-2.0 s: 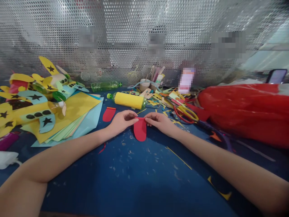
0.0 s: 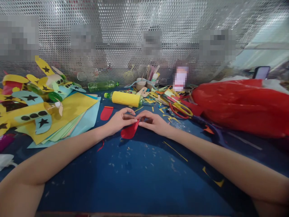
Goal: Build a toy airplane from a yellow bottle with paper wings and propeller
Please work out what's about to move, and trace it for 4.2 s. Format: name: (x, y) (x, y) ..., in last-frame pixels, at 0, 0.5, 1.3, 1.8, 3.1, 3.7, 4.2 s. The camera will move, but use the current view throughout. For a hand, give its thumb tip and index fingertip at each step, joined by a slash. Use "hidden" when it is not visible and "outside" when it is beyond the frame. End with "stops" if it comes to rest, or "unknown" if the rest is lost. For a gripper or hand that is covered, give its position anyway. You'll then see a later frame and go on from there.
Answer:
red paper wing: (130, 130) (138, 122) (139, 122) (137, 123) (139, 123) (139, 123) (141, 119)
left hand: (138, 121)/(134, 115) (134, 112)/(135, 113) (131, 110)/(132, 111) (133, 116)/(134, 113) (127, 108)/(130, 110) (128, 108)/(128, 110) (114, 102)/(114, 105)
right hand: (138, 123)/(135, 120) (141, 115)/(142, 116) (142, 115)/(142, 114) (141, 117)/(140, 116) (141, 115)/(141, 116) (141, 115)/(141, 116) (145, 110)/(146, 112)

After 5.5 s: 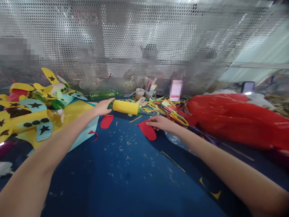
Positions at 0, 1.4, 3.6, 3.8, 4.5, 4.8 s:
red paper wing: (148, 130) (104, 123) stops
green bottle wrapped in yellow paper: (125, 107) (133, 109) (135, 106) (133, 104) (129, 103) (129, 102)
purple hot glue gun: (201, 133) hidden (220, 105) (189, 95) (154, 116) (151, 118)
left hand: (111, 109)/(115, 99) (126, 120)/(125, 107) (130, 118)/(125, 107) (128, 116)/(123, 106) (124, 113)/(119, 106) (124, 113)/(118, 105)
right hand: (144, 123)/(147, 125) (185, 128)/(190, 126) (219, 114)/(213, 114) (180, 107)/(174, 108) (147, 121)/(145, 122) (144, 124)/(144, 123)

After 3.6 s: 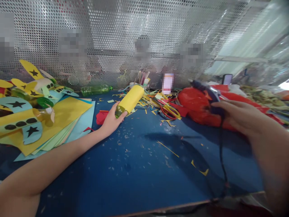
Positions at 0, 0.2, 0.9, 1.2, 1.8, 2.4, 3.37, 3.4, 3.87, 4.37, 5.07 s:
green bottle wrapped in yellow paper: (131, 99) (129, 98) (124, 97) (124, 97) (125, 95) (127, 97) stops
purple hot glue gun: (210, 95) (185, 86) (151, 107) (147, 110) (146, 114) (148, 110) (148, 112) (148, 111) (147, 112) (150, 108) hidden
left hand: (127, 112)/(120, 102) (125, 110)/(118, 101) (121, 108)/(114, 101) (121, 108)/(113, 100) (121, 108)/(114, 101) stops
right hand: (208, 103)/(203, 103) (174, 99)/(169, 100) (143, 114)/(142, 115) (140, 117)/(140, 117) (140, 118)/(144, 130) (142, 116)/(147, 128) (142, 117)/(147, 128) (142, 117)/(148, 128) (142, 118)/(147, 130) (144, 113)/(150, 125) unknown

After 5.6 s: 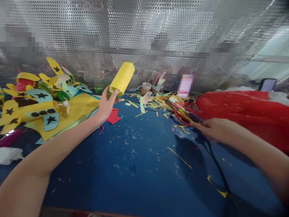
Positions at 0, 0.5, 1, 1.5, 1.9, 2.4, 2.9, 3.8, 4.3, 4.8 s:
red paper wing: (113, 118) (113, 118) (124, 123) (148, 114) (151, 123) (150, 126) (153, 125) (151, 117) (153, 116) (153, 116)
green bottle wrapped in yellow paper: (122, 79) (121, 84) (120, 83) (136, 95) (140, 100) (140, 100) (140, 100) (140, 99) (142, 100) (143, 100)
left hand: (118, 89)/(115, 86) (119, 92)/(115, 90) (117, 91)/(114, 88) (128, 102)/(127, 99) (132, 107)/(130, 102) (133, 107)/(130, 102) (133, 107)/(130, 102) (134, 108)/(129, 101) (135, 110)/(130, 100) (135, 112)/(131, 100)

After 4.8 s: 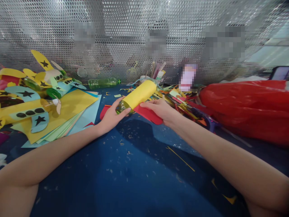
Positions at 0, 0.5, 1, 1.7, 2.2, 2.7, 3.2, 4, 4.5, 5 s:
red paper wing: (149, 115) (149, 114) (147, 116) (144, 117) (144, 116) (144, 114) (141, 106) (133, 91) (128, 100) (123, 109)
green bottle wrapped in yellow paper: (140, 95) (140, 95) (139, 96) (140, 95) (139, 95) (140, 95) (132, 89) (113, 89) (127, 92) (124, 125)
left hand: (130, 109)/(126, 96) (131, 110)/(127, 97) (132, 111)/(126, 98) (132, 110)/(127, 98) (131, 110)/(125, 97) (131, 109)/(126, 97) (122, 101)/(118, 93) (128, 107)/(119, 95) (99, 85)/(113, 87) (121, 102)/(120, 108)
right hand: (139, 104)/(141, 108) (140, 104)/(142, 107) (137, 106)/(138, 108) (135, 107)/(137, 108) (138, 103)/(137, 107) (139, 102)/(138, 107) (156, 91)/(142, 101) (139, 102)/(138, 104) (153, 92)/(152, 97) (140, 101)/(148, 112)

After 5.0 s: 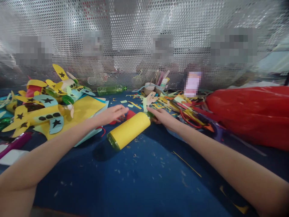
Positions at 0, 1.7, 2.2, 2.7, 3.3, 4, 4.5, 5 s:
red paper wing: (130, 115) (121, 105) (115, 108) stops
green bottle wrapped in yellow paper: (130, 130) (128, 129) (120, 128) (117, 127) (119, 127) (119, 128) stops
purple hot glue gun: (215, 128) (200, 103) (166, 126) (163, 132) (163, 133) (161, 133) (167, 138) (165, 143)
left hand: (128, 108)/(126, 113) (135, 124)/(133, 110) (124, 119)/(124, 112) (117, 118)/(120, 111) (120, 119)/(122, 112) (121, 120)/(122, 112) (117, 121)/(120, 113) (115, 122)/(119, 113)
right hand: (145, 107)/(153, 117) (188, 110)/(188, 110) (155, 133)/(151, 138) (152, 138)/(153, 143) (154, 140)/(155, 145) (153, 139)/(158, 146) (153, 145)/(157, 144) (153, 147)/(157, 144)

